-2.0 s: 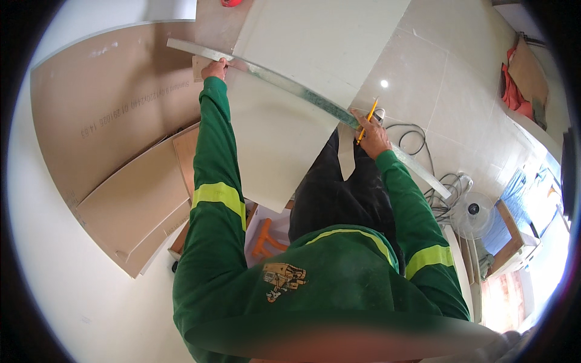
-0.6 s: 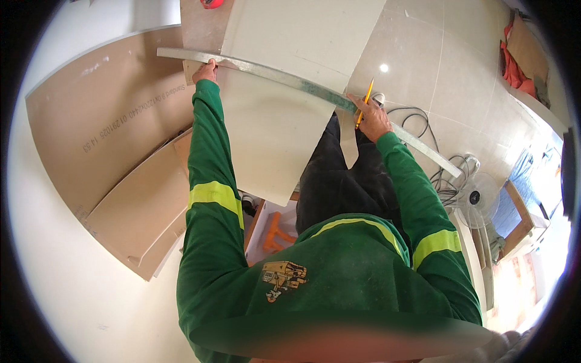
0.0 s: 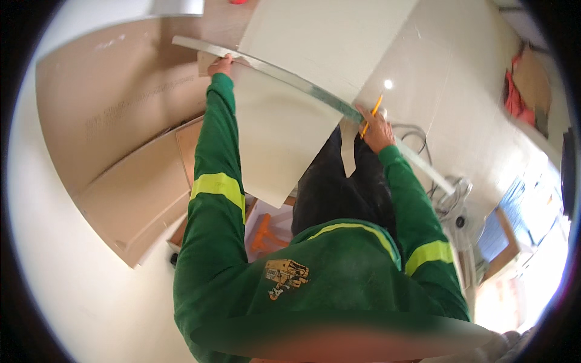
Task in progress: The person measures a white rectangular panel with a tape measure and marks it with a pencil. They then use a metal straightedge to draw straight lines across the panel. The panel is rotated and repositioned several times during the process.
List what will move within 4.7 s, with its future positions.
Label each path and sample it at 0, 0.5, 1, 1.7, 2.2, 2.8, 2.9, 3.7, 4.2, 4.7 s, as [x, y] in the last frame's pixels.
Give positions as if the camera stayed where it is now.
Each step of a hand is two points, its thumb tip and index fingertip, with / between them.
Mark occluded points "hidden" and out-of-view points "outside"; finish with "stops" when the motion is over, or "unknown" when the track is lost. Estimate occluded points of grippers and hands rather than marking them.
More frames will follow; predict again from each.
long metal straightedge: [321, 94] [320, 86] [319, 85] [343, 100] [342, 100] [327, 96] [325, 94] [341, 103] [336, 99] [338, 97]
yellow pencil: [372, 115] [378, 104] [373, 102] [408, 110] [413, 118] [260, 48] [254, 48] [331, 87] [334, 91] [382, 120]
left hand: [230, 53]/[230, 57] [237, 47]/[238, 53] [277, 66]/[251, 66] [304, 83]/[275, 71] [303, 83]/[275, 72] [308, 88]/[281, 77] [309, 89]/[281, 77] [303, 86]/[276, 74] [302, 85]/[275, 74] [305, 108]/[281, 98]
right hand: [364, 127]/[359, 105] [361, 115]/[365, 100] [357, 110]/[361, 100] [393, 113]/[397, 105] [405, 115]/[407, 109] [257, 52]/[256, 47] [249, 52]/[249, 47] [328, 91]/[325, 84] [331, 91]/[330, 85] [370, 127]/[375, 115]

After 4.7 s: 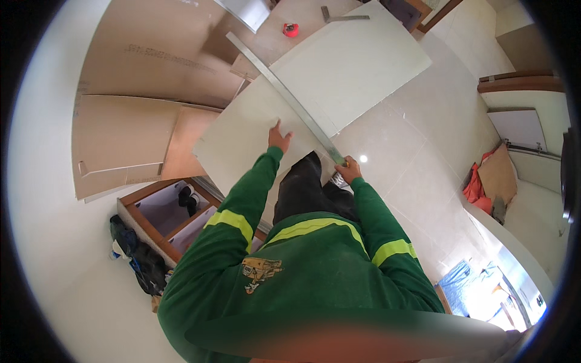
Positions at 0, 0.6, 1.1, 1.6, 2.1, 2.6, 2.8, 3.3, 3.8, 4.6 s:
long metal straightedge: [320, 134] [367, 113] [331, 160] [316, 148] [327, 147] [323, 149] [324, 151] [322, 152] [320, 151] [289, 129]
yellow pencil: [347, 163] [430, 173] [404, 153] [369, 111] hidden hidden hidden hidden hidden [361, 99]
left hand: [292, 133]/[277, 119] [279, 155]/[271, 145] [259, 149]/[276, 144] [250, 173]/[266, 165] [266, 181]/[281, 171] [261, 179]/[278, 170] [258, 176]/[275, 168] [256, 169]/[273, 163] [257, 173]/[273, 165] [231, 175]/[242, 166]
right hand: [335, 165]/[343, 159] [414, 173]/[424, 171] [393, 168]/[399, 158] [371, 128]/[370, 117] [374, 116]/[374, 112] [370, 128]/[368, 118] [371, 137]/[368, 123] [371, 140]/[371, 128] [369, 135]/[369, 122] [358, 118]/[357, 102]

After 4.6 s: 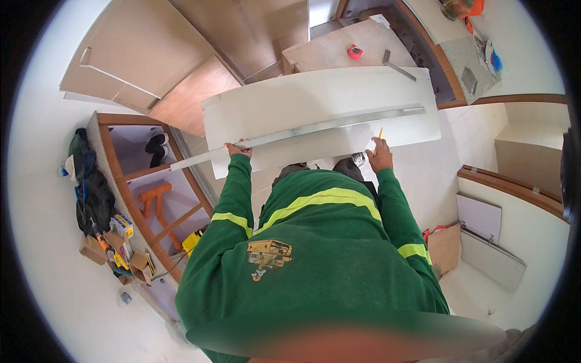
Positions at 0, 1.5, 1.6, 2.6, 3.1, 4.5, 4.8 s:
long metal straightedge: [301, 131] [292, 113] [291, 113] [322, 104] [322, 104] [291, 96] [291, 86]
yellow pencil: [379, 138] [335, 243] [333, 243] [312, 251] [325, 165] [299, 208] [302, 204]
red tape measure: [355, 52] [355, 52] [355, 52] [351, 52] [287, 87] [230, 125] [224, 110]
left hand: [223, 145]/[236, 142] [245, 132]/[244, 119] [245, 130]/[244, 118] [350, 66]/[356, 47] [289, 85]/[288, 81] [226, 133]/[224, 121] [219, 117]/[217, 105]
right hand: [368, 151]/[374, 139] [331, 239]/[337, 238] [328, 239]/[334, 238] [311, 243]/[311, 245] [319, 162]/[320, 160] [293, 199]/[299, 202] [295, 194]/[300, 196]

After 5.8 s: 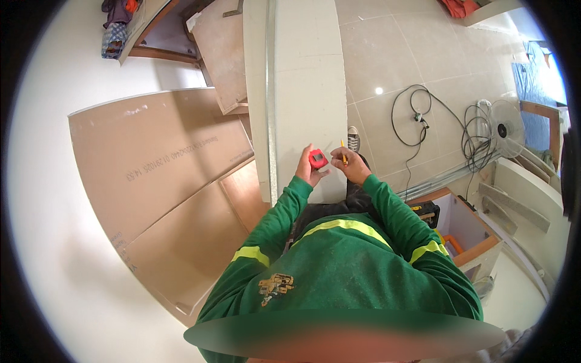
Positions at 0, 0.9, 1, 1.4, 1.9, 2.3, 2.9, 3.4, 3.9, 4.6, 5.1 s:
yellow pencil: [344, 152] [352, 176] [355, 181] [362, 192] [356, 193] [357, 192] [352, 192] [327, 203] [332, 200] [325, 196] [325, 195]
red tape measure: [318, 160] [297, 189] [283, 194] [275, 200] [266, 197] stops
left hand: [312, 145]/[321, 149] [303, 193]/[300, 186] [289, 198]/[286, 192] [283, 200]/[280, 198] [273, 196]/[266, 195] stops
right hand: [333, 161]/[333, 157] [343, 180]/[345, 181] [346, 184]/[349, 185] [354, 192]/[357, 191] [348, 191]/[351, 190] [348, 191]/[352, 189] [347, 192]/[349, 188] [321, 204]/[322, 201] [322, 200]/[323, 196] [318, 197]/[319, 194] [318, 195]/[319, 193]

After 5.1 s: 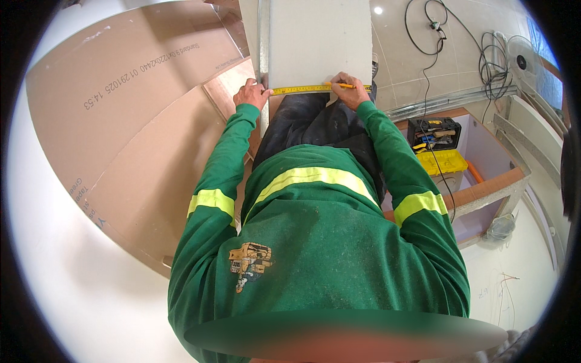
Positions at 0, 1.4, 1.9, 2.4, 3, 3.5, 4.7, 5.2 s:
yellow pencil: [342, 85] [405, 44] outside outside outside outside outside outside
red tape measure: [261, 93] outside stops
left hand: [271, 92]/[262, 92] outside outside outside outside outside outside outside
right hand: [334, 85]/[334, 84] [399, 38]/[397, 37] outside outside outside outside outside outside

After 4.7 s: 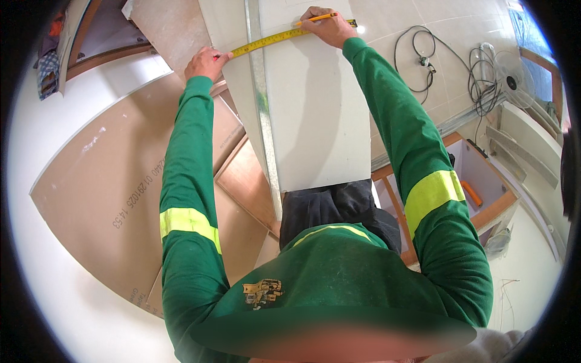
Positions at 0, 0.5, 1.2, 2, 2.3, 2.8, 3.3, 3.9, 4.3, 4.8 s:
long metal straightedge: [261, 93] [261, 93] [261, 93] [264, 98] [279, 124] [329, 122] [325, 106] [325, 101] [324, 105] [325, 108]
yellow pencil: [317, 18] [333, 13] [368, 143] [429, 148] [447, 140] [363, 43] outside outside outside outside
red tape measure: [216, 58] [220, 59] [203, 59] [183, 59] [183, 59] [183, 59] hidden hidden hidden hidden
left hand: [232, 55]/[220, 58] [232, 56]/[226, 59] [191, 44]/[177, 51] [272, 106]/[256, 100] [288, 130]/[276, 128] [344, 150]/[326, 145] [334, 152]/[326, 147] [337, 186]/[347, 195] [335, 182]/[337, 173] [341, 173]/[340, 168]
right hand: [303, 24]/[308, 23] [321, 12]/[319, 10] [356, 133]/[350, 131] [416, 139]/[408, 135] [433, 134]/[425, 128] [350, 58]/[358, 48] [302, 4]/outside [292, 14]/outside [290, 8]/outside [287, 5]/outside

